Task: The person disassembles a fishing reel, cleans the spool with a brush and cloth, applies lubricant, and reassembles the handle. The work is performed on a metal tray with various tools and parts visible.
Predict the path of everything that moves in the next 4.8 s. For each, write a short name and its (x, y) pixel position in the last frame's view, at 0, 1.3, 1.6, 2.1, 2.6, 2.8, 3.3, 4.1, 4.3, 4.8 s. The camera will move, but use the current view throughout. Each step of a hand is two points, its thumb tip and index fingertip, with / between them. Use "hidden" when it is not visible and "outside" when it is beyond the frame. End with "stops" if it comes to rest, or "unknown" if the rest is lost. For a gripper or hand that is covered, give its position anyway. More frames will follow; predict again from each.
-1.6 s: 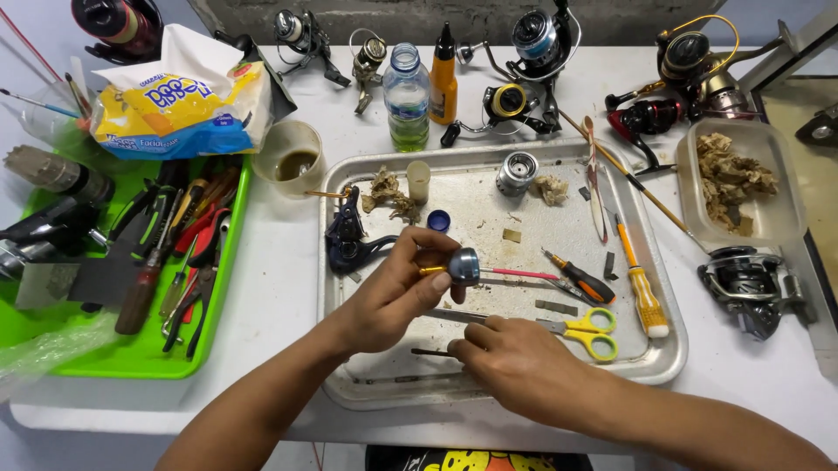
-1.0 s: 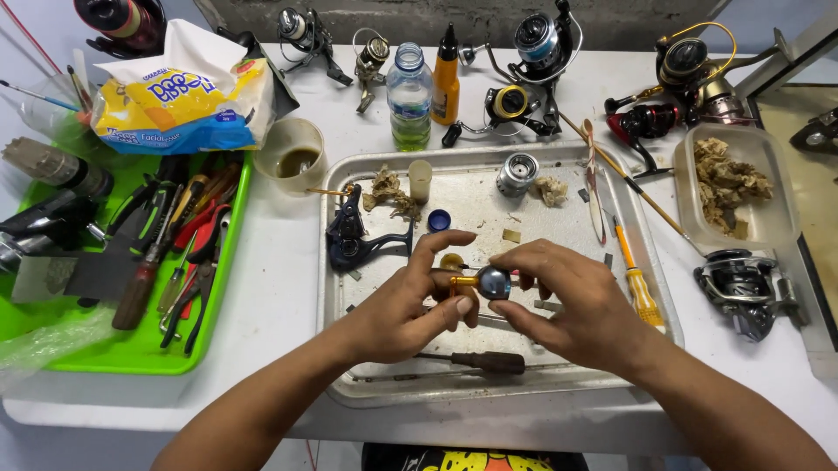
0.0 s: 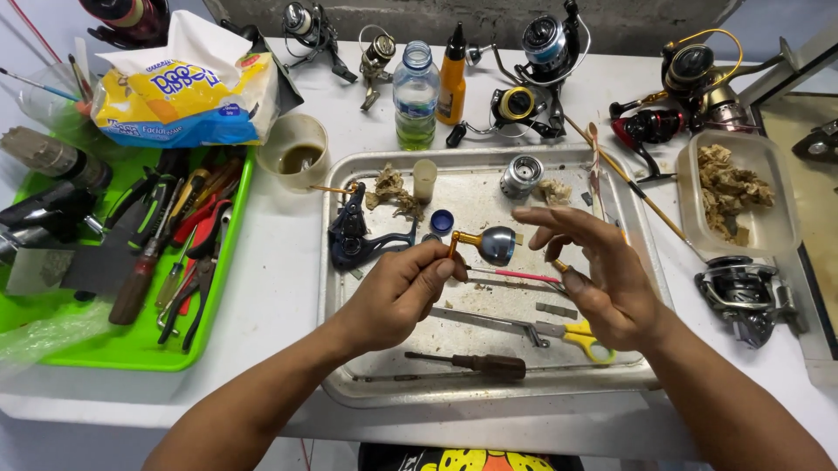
gold reel handle with blue knob: (469, 242) (473, 247) (470, 245) (469, 246) (470, 247) (467, 247) (461, 244) (480, 277) (431, 223) (417, 219)
left hand: (443, 262)/(463, 279) (452, 271)/(465, 286) (451, 268)/(463, 285) (445, 267)/(464, 286) (446, 269)/(466, 287) (444, 269)/(463, 289) (439, 264)/(459, 285) (469, 289)/(441, 317) (417, 233)/(406, 265) (406, 220)/(396, 258)
right hand: (567, 278)/(552, 208) (539, 281)/(508, 203) (565, 266)/(560, 198) (539, 270)/(512, 204) (604, 303)/(621, 239) (534, 278)/(492, 221) (528, 279)/(493, 233) (572, 307)/(539, 188) (637, 278)/(544, 219) (639, 238)/(554, 209)

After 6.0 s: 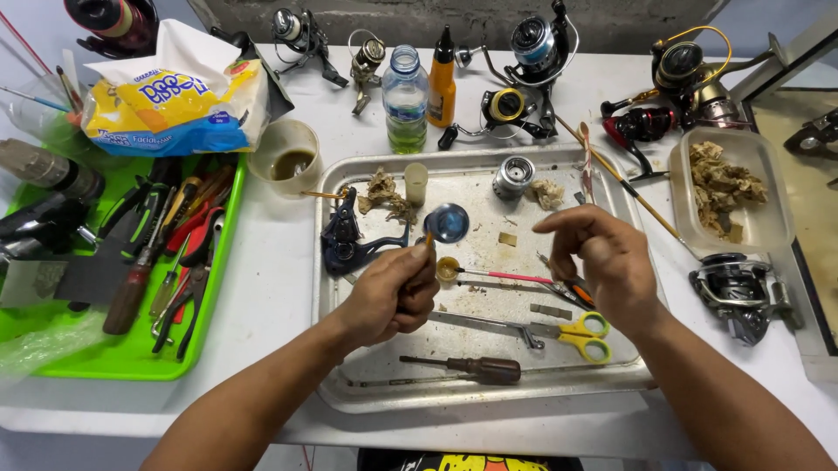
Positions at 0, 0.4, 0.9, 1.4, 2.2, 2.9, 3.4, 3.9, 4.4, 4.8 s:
gold reel handle with blue knob: (433, 238) (478, 291) (495, 286) (499, 287) (494, 286) (482, 285) (479, 276) (485, 301) (483, 283) (482, 286)
left hand: (422, 241)/(409, 277) (450, 269)/(479, 319) (457, 299)/(462, 275) (447, 300)/(450, 276) (446, 294)/(447, 293) (458, 295)/(457, 278) (457, 284)/(459, 277) (454, 303)/(455, 296) (457, 300)/(461, 284) (465, 295)/(469, 291)
right hand: (598, 245)/(542, 227) (500, 280)/(492, 255) (519, 259)/(502, 252) (520, 287)/(511, 272) (513, 288)/(507, 284) (501, 298)/(499, 289) (505, 284)/(508, 283) (498, 305)/(492, 297) (504, 291)/(503, 283) (502, 292)/(501, 289)

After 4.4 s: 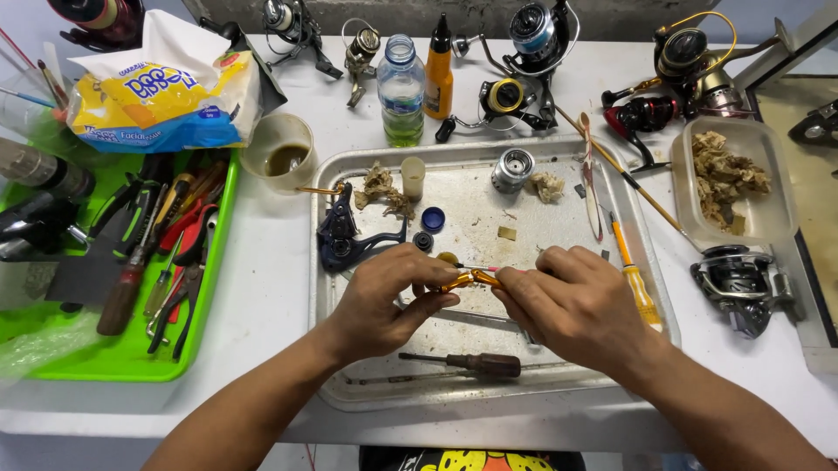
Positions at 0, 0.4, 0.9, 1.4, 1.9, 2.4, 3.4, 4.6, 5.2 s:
gold reel handle with blue knob: (481, 277) (480, 281) (482, 278) (488, 292) (493, 303) (462, 239) (457, 239) (490, 280) (489, 276)
left hand: (455, 296)/(459, 279) (462, 290)/(466, 286) (454, 289)/(459, 278) (455, 302)/(460, 281) (476, 323)/(494, 288) (442, 269)/(451, 282) (435, 262)/(445, 286) (458, 291)/(459, 282) (446, 285)/(445, 281)
right hand: (503, 285)/(501, 277) (501, 287)/(500, 283) (500, 276)/(497, 271) (502, 295)/(493, 292) (490, 307)/(484, 267) (547, 321)/(542, 212) (538, 244)/(512, 194) (517, 286)/(512, 281) (521, 285)/(517, 272)

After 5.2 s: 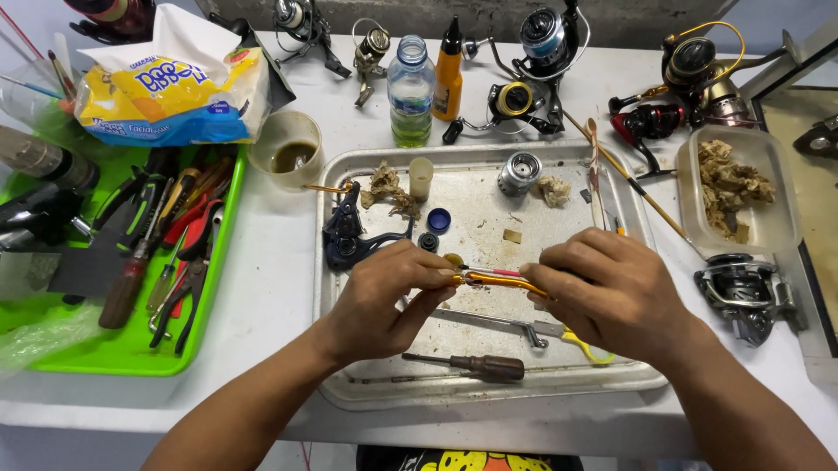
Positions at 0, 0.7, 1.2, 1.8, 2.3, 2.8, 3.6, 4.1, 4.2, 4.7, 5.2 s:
gold reel handle with blue knob: (498, 279) (493, 278) (492, 274) (475, 301) (460, 308) (469, 320) (471, 266) (468, 270) (467, 271) (469, 298) (526, 217)
left hand: (454, 287)/(453, 283) (446, 285)/(442, 276) (445, 287)/(444, 264) (438, 272)/(445, 249) (442, 272)/(456, 244) (474, 319)/(480, 265) (466, 299)/(484, 268) (462, 297)/(491, 282) (465, 298)/(489, 284) (475, 297)/(466, 274) (374, 256)/(394, 278)
right hand: (529, 288)/(525, 275) (528, 284)/(517, 281) (527, 285)/(521, 272) (474, 351)/(475, 338) (492, 309)/(486, 292) (486, 322)/(481, 294) (490, 271)/(489, 247) (491, 287)/(492, 263) (482, 289)/(483, 271) (485, 300)/(481, 293) (557, 226)/(554, 219)

